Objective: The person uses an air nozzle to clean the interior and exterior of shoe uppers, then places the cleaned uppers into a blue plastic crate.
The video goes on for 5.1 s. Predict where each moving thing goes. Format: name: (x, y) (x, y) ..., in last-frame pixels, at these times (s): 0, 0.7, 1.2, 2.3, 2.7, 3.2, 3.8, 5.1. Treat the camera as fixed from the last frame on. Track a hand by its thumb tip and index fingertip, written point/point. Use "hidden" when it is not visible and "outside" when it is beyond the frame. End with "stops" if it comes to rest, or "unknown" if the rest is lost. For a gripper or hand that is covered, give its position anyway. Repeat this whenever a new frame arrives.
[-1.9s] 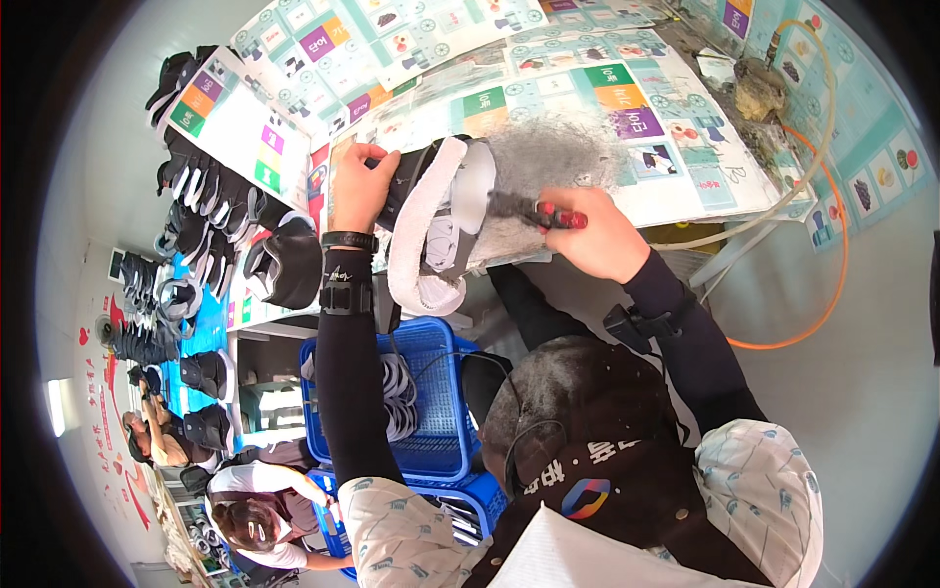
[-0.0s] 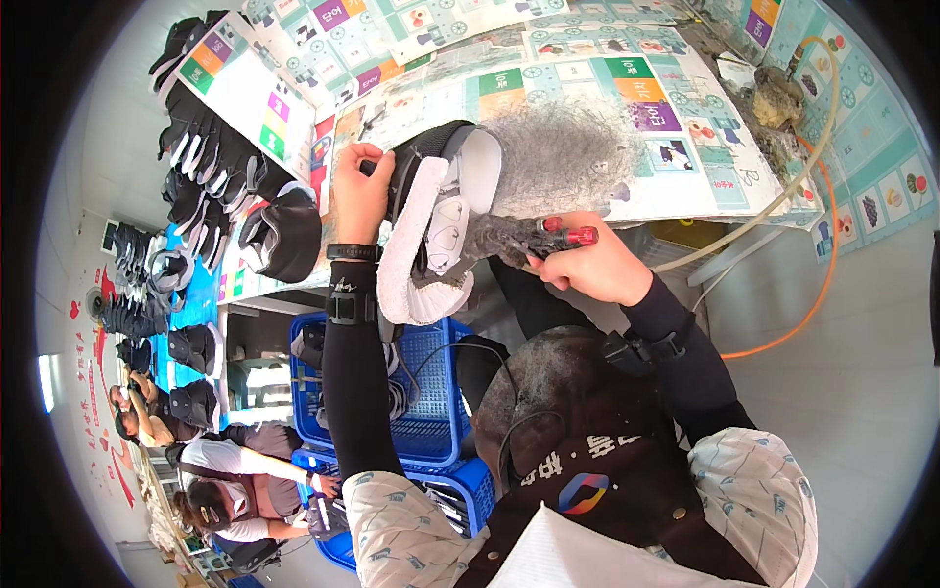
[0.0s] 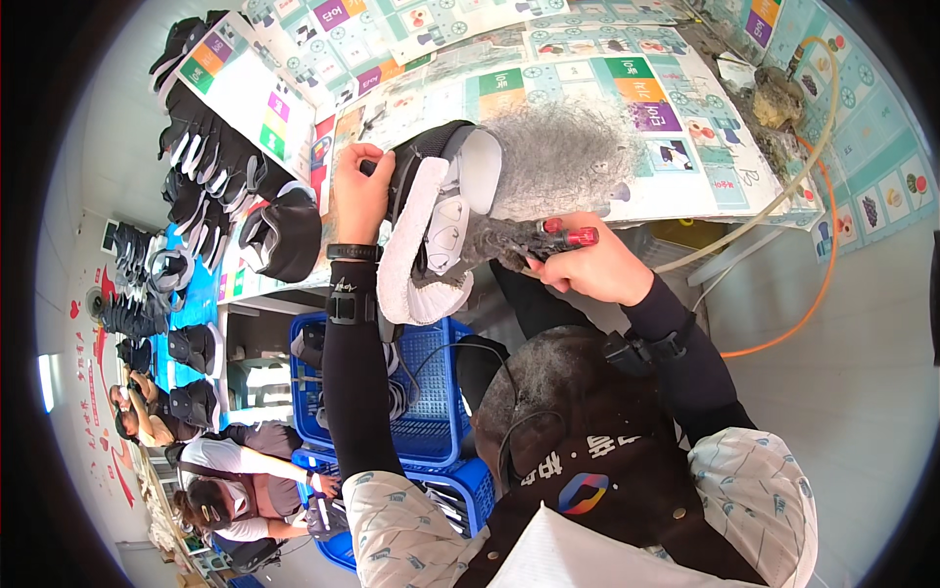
spray gun with red knobs: (526, 240) (538, 249) (535, 249) (700, 163) (693, 162) (675, 158) (553, 189) (593, 173)
black shoe upper with white lining: (433, 213) (434, 216) (429, 208) (407, 169) (434, 175) (452, 159) (448, 152) (460, 88)
left hand: (389, 151)/(378, 151) (388, 150)/(377, 149) (380, 134)/(369, 133) (399, 96)/(395, 89) (442, 118)/(418, 109) (479, 88)/(451, 90) (476, 96)/(453, 93) (516, 106)/(504, 95)
right hand: (544, 262)/(540, 261) (559, 279)/(552, 274) (558, 275)/(545, 272) (695, 199)/(674, 168) (686, 203)/(665, 175) (670, 192)/(651, 174) (563, 212)/(559, 193) (599, 190)/(605, 178)

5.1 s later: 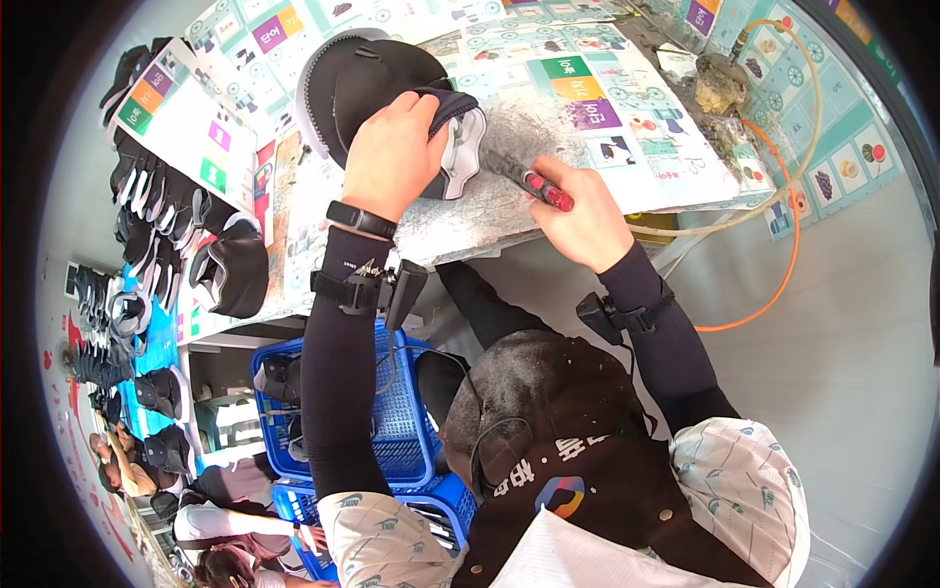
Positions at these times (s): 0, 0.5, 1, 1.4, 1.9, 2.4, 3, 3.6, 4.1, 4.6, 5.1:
spray gun with red knobs: (529, 179) (504, 199) (495, 228) (500, 233) (562, 132) (569, 157) (569, 157) (569, 157) (549, 150) (539, 204) (543, 229)
black shoe upper with white lining: (389, 106) (361, 166) (359, 207) (356, 204) (350, 199) (369, 236) (375, 247) (369, 229) (374, 167) (396, 166) (399, 166)
left hand: (446, 119)/(434, 108) (391, 203)/(387, 185) (394, 265)/(388, 242) (395, 258)/(387, 236) (286, 223)/(269, 213) (295, 304)/(275, 278) (292, 306)/(273, 269) (273, 285)/(270, 260) (330, 147)/(333, 153) (358, 143)/(356, 153) (358, 142)/(358, 150)
right hand: (537, 196)/(542, 183) (519, 220)/(520, 204) (511, 250)/(506, 244) (515, 256)/(508, 250) (580, 158)/(586, 141) (459, 188)/(462, 187) (420, 152)/(451, 174) (459, 239)/(451, 202) (565, 180)/(568, 150) (521, 231)/(515, 214) (531, 258)/(532, 243)

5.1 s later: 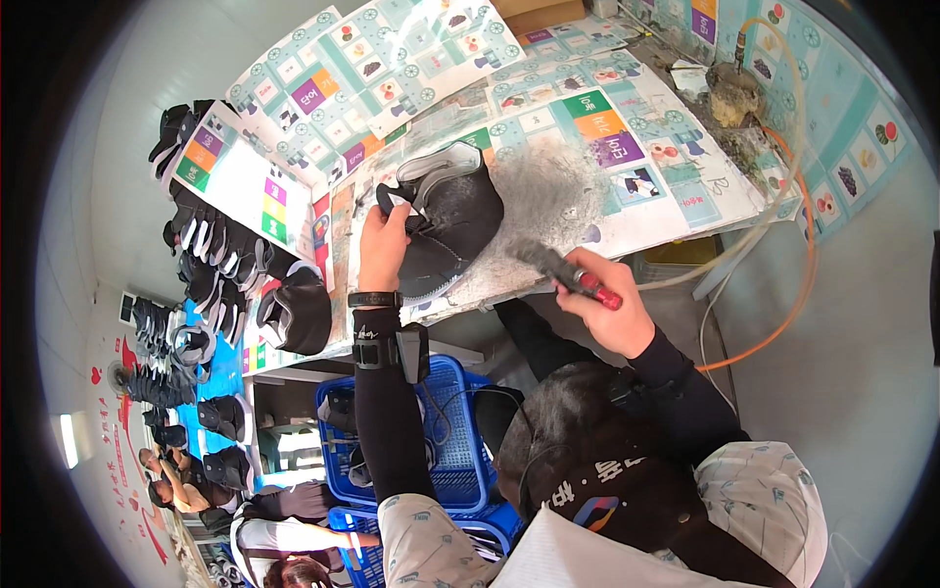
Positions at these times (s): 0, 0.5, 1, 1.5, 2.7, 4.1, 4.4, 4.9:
spray gun with red knobs: (566, 272) (570, 276) (598, 264) (585, 282) (605, 264) (621, 224) (596, 140) (603, 161)
black shoe upper with white lining: (444, 218) (442, 218) (448, 204) (445, 206) (445, 189) (416, 202) (411, 363) (143, 381)
left hand: (404, 199)/(405, 205) (396, 203)/(400, 205) (399, 177)/(392, 181) (405, 179)/(389, 185) (392, 153)/(392, 141) (369, 186)/(365, 172) (342, 383)/(344, 372) (137, 437)/(131, 413)
right hand: (563, 297)/(563, 283) (573, 296)/(570, 277) (590, 294)/(591, 280) (581, 304)/(582, 290) (605, 286)/(602, 261) (617, 247)/(616, 209) (606, 155)/(600, 112) (514, 313)/(487, 293)

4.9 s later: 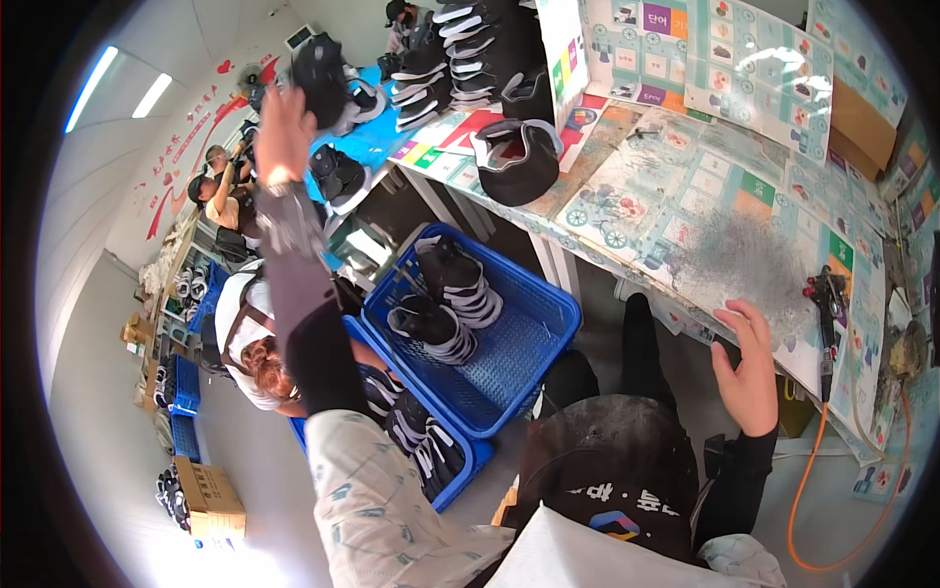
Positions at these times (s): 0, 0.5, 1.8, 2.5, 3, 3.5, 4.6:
left hand: (257, 120)/(273, 95) (481, 345)/(464, 334) (469, 435)/(469, 448) stops
right hand: (721, 344)/(722, 313) (714, 373)/(706, 353) (625, 358)/(616, 345) (625, 364)/(617, 351) stops

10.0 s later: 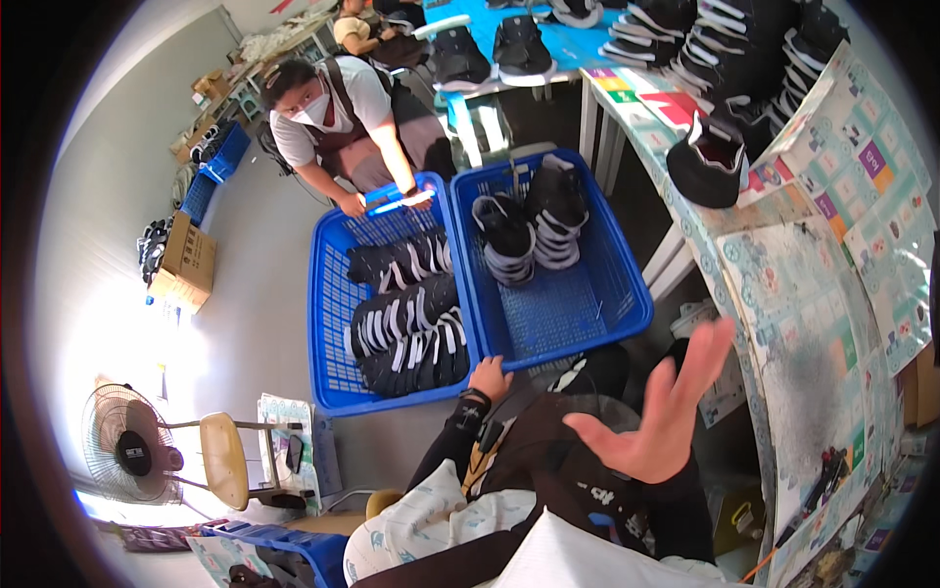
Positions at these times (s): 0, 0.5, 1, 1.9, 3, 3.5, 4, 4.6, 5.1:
black shoe upper with white lining: (708, 162) (708, 162) (708, 162) (708, 162) (632, 372) (627, 377) (634, 384) (723, 376) (682, 353)
left hand: (510, 371)/(500, 354) (472, 382)/(465, 367) (470, 382)/(465, 374) (516, 288)/(506, 266) (621, 353)/(635, 324) (617, 351)/(625, 341) (642, 331)/(633, 337) (631, 329)/(643, 326) (675, 313)/(685, 310)
right hand: (569, 422)/(634, 366) (606, 405)/(609, 377) (652, 414)/(661, 395) (678, 411)/(689, 397) (662, 375)/(680, 349) (673, 382)/(677, 376) (685, 375)/(689, 362) (769, 385)/(778, 371) (716, 378)/(710, 380)

